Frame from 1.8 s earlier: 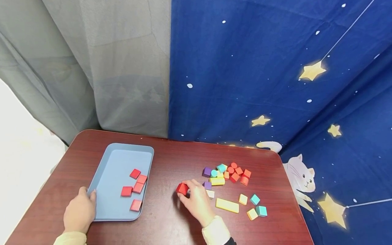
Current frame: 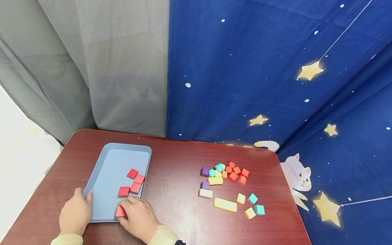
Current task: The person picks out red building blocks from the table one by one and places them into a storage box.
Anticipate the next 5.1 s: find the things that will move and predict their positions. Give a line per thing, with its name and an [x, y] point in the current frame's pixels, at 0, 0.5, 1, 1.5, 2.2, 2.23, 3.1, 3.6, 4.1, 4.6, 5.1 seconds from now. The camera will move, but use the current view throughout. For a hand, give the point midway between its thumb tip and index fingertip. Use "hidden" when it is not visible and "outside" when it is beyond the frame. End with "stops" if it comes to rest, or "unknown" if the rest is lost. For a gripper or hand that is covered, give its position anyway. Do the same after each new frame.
red cube block: [121, 212] [121, 210] [122, 206] [122, 204] stops
right hand: [115, 214] [115, 212] [118, 207] [117, 203] [120, 206] [121, 206] [141, 208] [166, 203] [185, 199] [201, 194] [213, 190]

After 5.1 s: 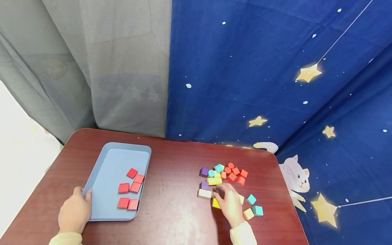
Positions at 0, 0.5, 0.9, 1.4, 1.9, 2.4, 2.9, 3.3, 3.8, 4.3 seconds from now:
red cube block: [232, 177] [232, 177] [232, 177] [231, 177] [231, 176] [230, 179] [229, 181] [230, 181] [221, 181] [196, 186]
right hand: [211, 190] [221, 184] [225, 181] [226, 178] [227, 176] [224, 179] [223, 181] [224, 181] [214, 181] [190, 186]

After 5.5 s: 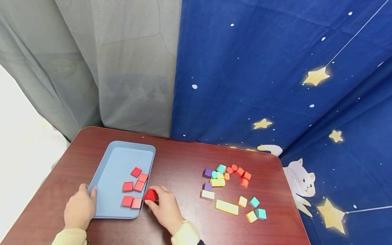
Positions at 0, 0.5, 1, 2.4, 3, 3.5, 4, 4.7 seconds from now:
red cube block: [151, 195] [141, 194] stops
right hand: [143, 196] [134, 193] [132, 195] [132, 193] [132, 195] [133, 193] [134, 196] [152, 202]

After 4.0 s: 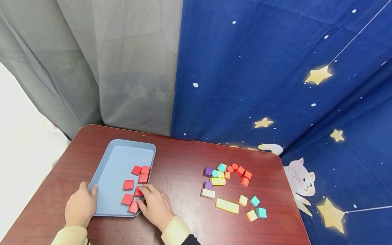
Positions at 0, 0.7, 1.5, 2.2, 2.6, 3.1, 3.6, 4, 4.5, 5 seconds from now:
right hand: [134, 195] [153, 200] [185, 209] [222, 203] [231, 197] [239, 193] [240, 189] [239, 185] stops

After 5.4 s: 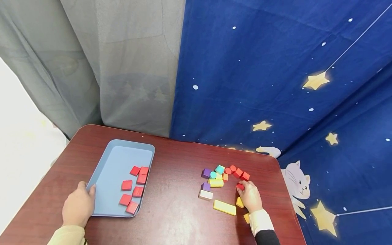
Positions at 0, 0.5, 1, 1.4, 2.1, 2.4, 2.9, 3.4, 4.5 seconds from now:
red half-round block: [240, 186] [234, 183] [216, 184] [200, 187] [167, 192] [159, 195] [145, 192] [140, 192] [137, 190]
right hand: [235, 187] [229, 184] [210, 186] [193, 188] [161, 193] [153, 195] [139, 193] [132, 193] [132, 193]

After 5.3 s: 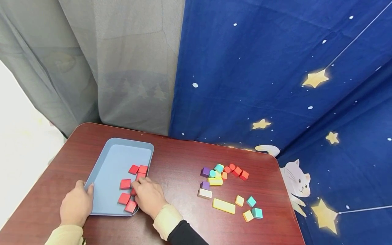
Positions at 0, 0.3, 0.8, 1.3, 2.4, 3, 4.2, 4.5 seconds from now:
right hand: [131, 193] [130, 194] [135, 191] [146, 193] [171, 190] [188, 186] [214, 181] [217, 180]

